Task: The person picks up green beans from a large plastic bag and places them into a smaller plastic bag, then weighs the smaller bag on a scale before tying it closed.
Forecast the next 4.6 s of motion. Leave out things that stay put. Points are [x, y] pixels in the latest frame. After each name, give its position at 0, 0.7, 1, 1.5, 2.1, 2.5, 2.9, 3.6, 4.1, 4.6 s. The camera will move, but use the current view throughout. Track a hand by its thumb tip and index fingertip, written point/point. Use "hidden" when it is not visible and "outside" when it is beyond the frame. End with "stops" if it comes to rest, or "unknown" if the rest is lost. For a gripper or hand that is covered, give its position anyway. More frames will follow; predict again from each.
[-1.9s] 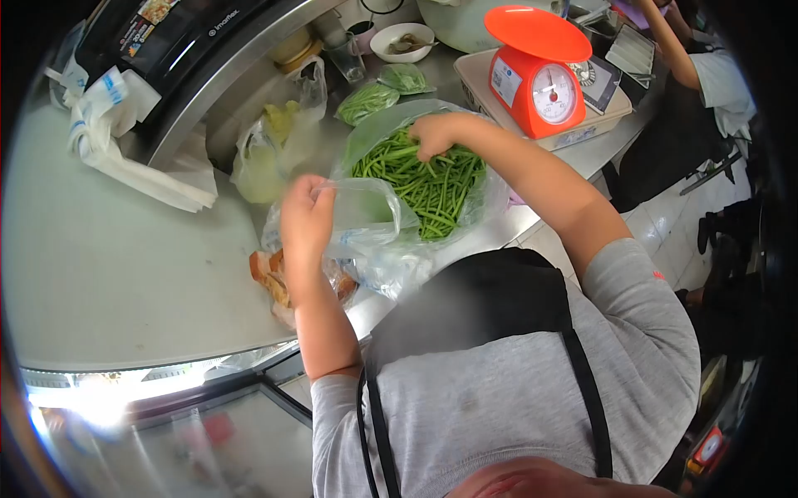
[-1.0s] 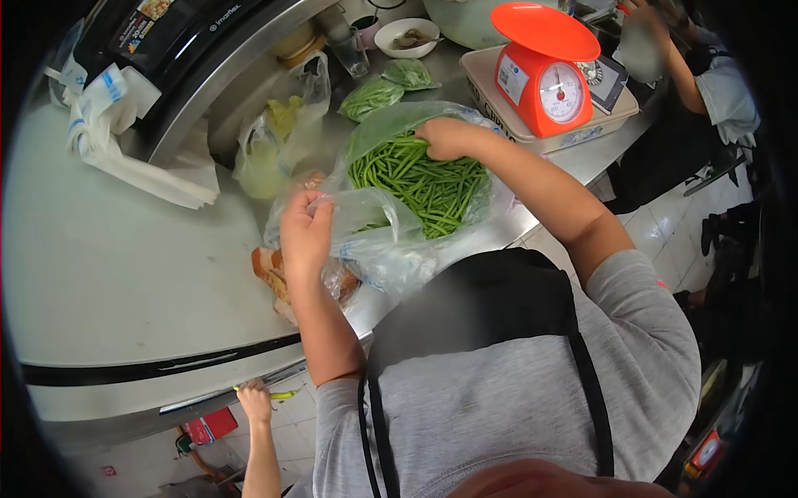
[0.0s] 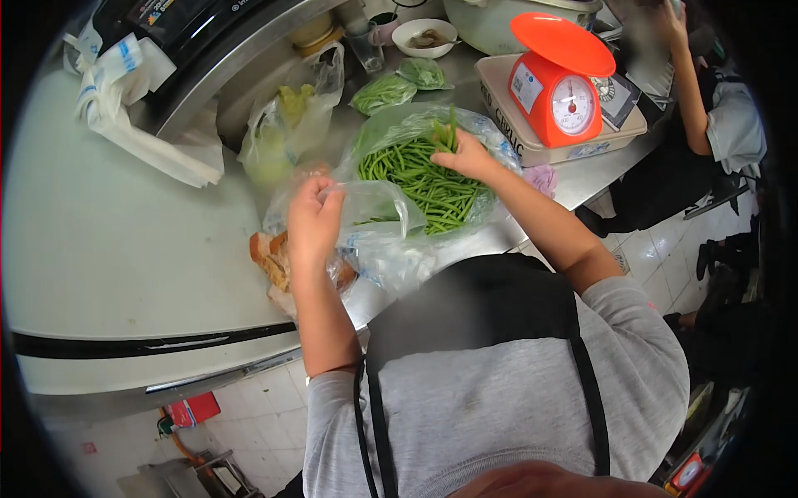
small clear plastic bag: [377, 214] [378, 202] [374, 218] [403, 211] [374, 217] [373, 219] [373, 218] [377, 212] [378, 232] [369, 213]
handful of green beans: [445, 138] [453, 98] [376, 174] hidden hidden hidden hidden hidden hidden hidden
handful of green beans: hidden hidden hidden hidden hidden hidden [436, 145] [432, 102] [378, 215] hidden
left hand: [338, 191]/[333, 188] [348, 166]/[346, 169] [353, 157]/[352, 163] [381, 167]/[379, 173] [317, 183]/[317, 189] [318, 188]/[317, 194] [319, 186]/[318, 189] [336, 172]/[335, 178] [361, 177]/[361, 186] [319, 179]/[320, 185]
right hand: [435, 156]/[434, 138] [429, 114]/[426, 102] [374, 193]/[366, 181] [398, 222]/[381, 218] [451, 183]/[436, 155] [450, 154]/[443, 142] [427, 158]/[425, 143] [416, 103]/[406, 97] [389, 228]/[376, 219] [412, 166]/[400, 163]

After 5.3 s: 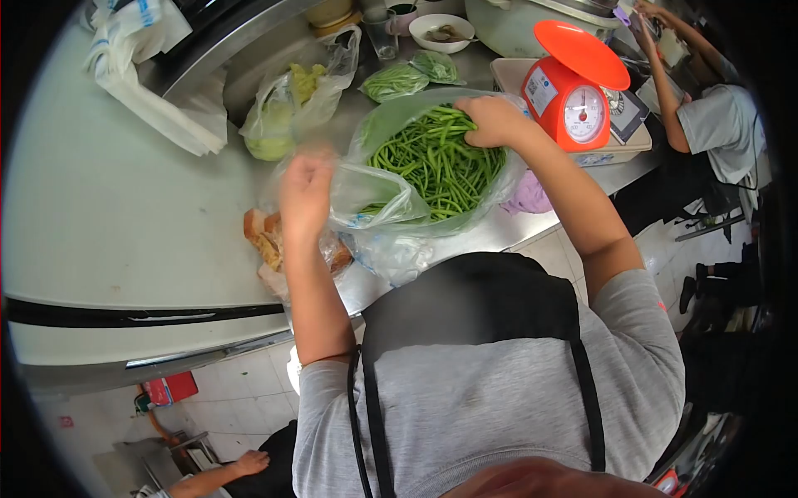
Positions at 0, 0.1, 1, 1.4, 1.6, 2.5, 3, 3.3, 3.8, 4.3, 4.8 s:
small clear plastic bag: [375, 198] [376, 198] [379, 196] [377, 196] [378, 195] [375, 198] [372, 201] [376, 198] [380, 198] [364, 222] [399, 216]
handful of green beans: hidden hidden hidden [439, 139] [443, 137] [440, 146] [448, 146] [458, 155] [461, 145] [371, 223] hidden
left hand: [326, 164]/[327, 168] [326, 164]/[327, 168] [333, 161]/[331, 167] [331, 163]/[329, 168] [333, 161]/[332, 165] [327, 165]/[328, 170] [324, 169]/[325, 174] [330, 167]/[331, 172] [335, 159]/[334, 162] [344, 152]/[344, 158] [393, 157]/[391, 161]
right hand: [472, 134]/[461, 112] [467, 144]/[456, 121] [452, 167]/[423, 132] [444, 155]/[431, 129] [439, 155]/[432, 139] [451, 160]/[441, 138] [444, 162]/[440, 146] [448, 161]/[451, 143] [449, 142]/[448, 133] [367, 219]/[354, 201] [377, 214]/[368, 197]

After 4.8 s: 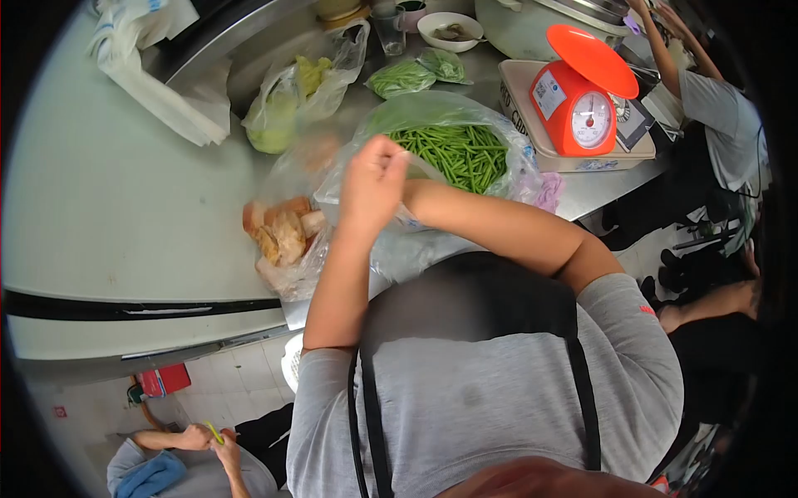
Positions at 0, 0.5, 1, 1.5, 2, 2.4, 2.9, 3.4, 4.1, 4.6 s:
small clear plastic bag: [405, 214] [360, 182] [364, 188] [366, 189] [368, 188] [366, 190] [366, 191] [367, 189] [374, 185] [376, 186]
handful of green beans: hidden hidden hidden hidden hidden hidden hidden [447, 135] [448, 142] [422, 101]
left hand: [402, 155]/[399, 158] [307, 148]/[307, 152] [317, 156]/[317, 159] [319, 159]/[319, 162] [320, 158]/[320, 160] [320, 159]/[320, 162] [318, 161]/[317, 162] [321, 158]/[320, 160] [335, 151]/[333, 152] [340, 144]/[338, 148]
right hand: [381, 211]/[373, 194] [451, 167]/[445, 144] [462, 131]/[450, 110] [420, 164]/[400, 141] [442, 176]/[424, 136] [447, 160]/[427, 128] [453, 172]/[450, 137] [457, 155]/[450, 141] [439, 155]/[437, 137] [399, 111]/[405, 92]

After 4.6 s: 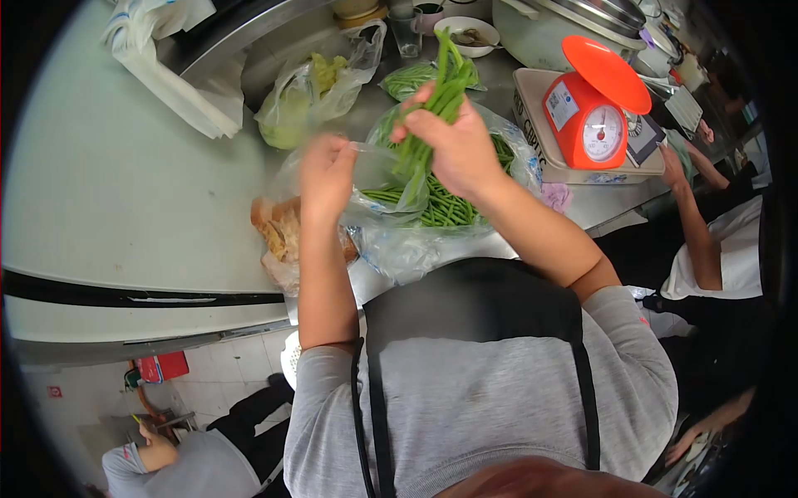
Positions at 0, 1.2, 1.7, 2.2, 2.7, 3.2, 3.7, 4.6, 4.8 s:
small clear plastic bag: [385, 189] [403, 190] [396, 191] [394, 190] [392, 191] [386, 195] stops
left hand: [352, 145]/[349, 149] [373, 152]/[373, 156] [357, 155]/[355, 155] [356, 154]/[354, 154] [352, 154]/[349, 155] [342, 160]/[340, 163] stops
right hand: [412, 117]/[419, 99] [446, 163]/[448, 146] [452, 149]/[447, 134] [456, 162]/[447, 146] [455, 165]/[437, 146] [453, 161]/[447, 146] [440, 161]/[442, 123] [446, 164]/[461, 135] [449, 200]/[447, 152]

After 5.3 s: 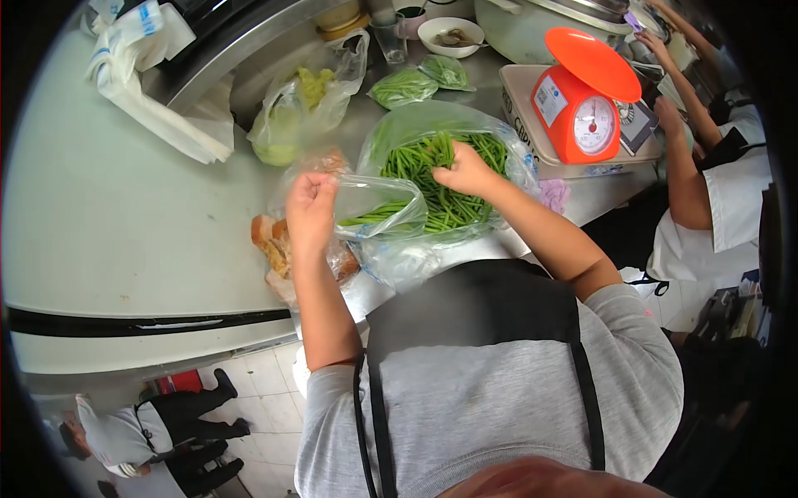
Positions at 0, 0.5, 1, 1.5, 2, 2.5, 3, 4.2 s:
small clear plastic bag: [379, 208] [380, 208] [380, 213] [383, 209] [391, 215] [395, 228] [376, 196] [375, 194]
handful of green beans: [443, 156] [445, 155] [421, 192] [443, 119] [365, 233] hidden hidden hidden
left hand: [332, 177]/[330, 180] [336, 176]/[333, 180] [338, 177]/[336, 179] [341, 170]/[341, 177] [348, 169]/[349, 175] [387, 167]/[386, 172] [334, 144]/[332, 149] [327, 156]/[328, 157]
right hand: [436, 172]/[428, 154] [430, 168]/[432, 160] [414, 209]/[408, 185] [429, 100]/[428, 90] [365, 228]/[353, 213] [379, 217]/[368, 209] [381, 163]/[371, 150] [464, 199]/[447, 185]

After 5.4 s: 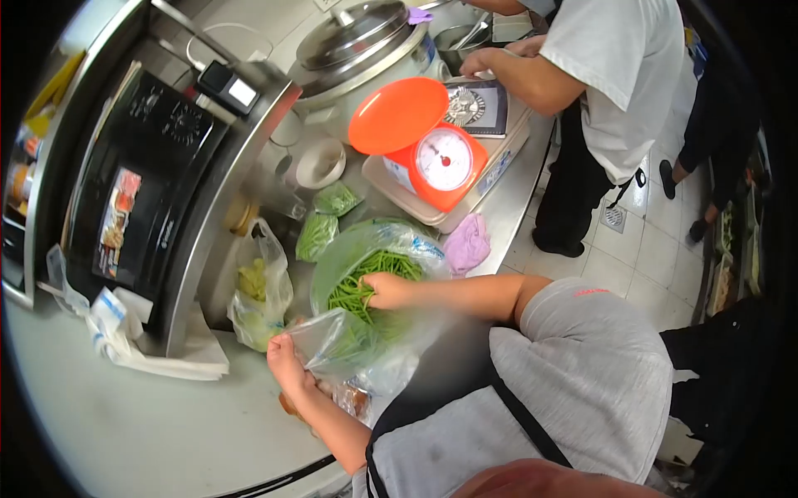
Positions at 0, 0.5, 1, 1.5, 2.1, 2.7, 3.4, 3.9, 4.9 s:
small clear plastic bag: [337, 345] [348, 313] [346, 330] [340, 333] [344, 310] [336, 299] [311, 209] [386, 100] [402, 100]
handful of green beans: [359, 295] [353, 262] [329, 321] hidden hidden hidden hidden hidden hidden
left hand: [287, 334]/[287, 338] [299, 318]/[300, 319] [300, 313]/[301, 315] [292, 320]/[293, 323] [292, 321]/[293, 326] [284, 306]/[288, 307] [273, 335]/[272, 328] [293, 333]/[294, 328] [311, 314]/[312, 311]
right hand: [364, 301]/[361, 289] [363, 268]/[360, 255] [341, 327]/[330, 320] [334, 332]/[312, 329] [449, 70]/[448, 71] [442, 30]/[433, 27] [299, 157]/[301, 159] [403, 54]/[400, 60] [445, 62]/[459, 69]

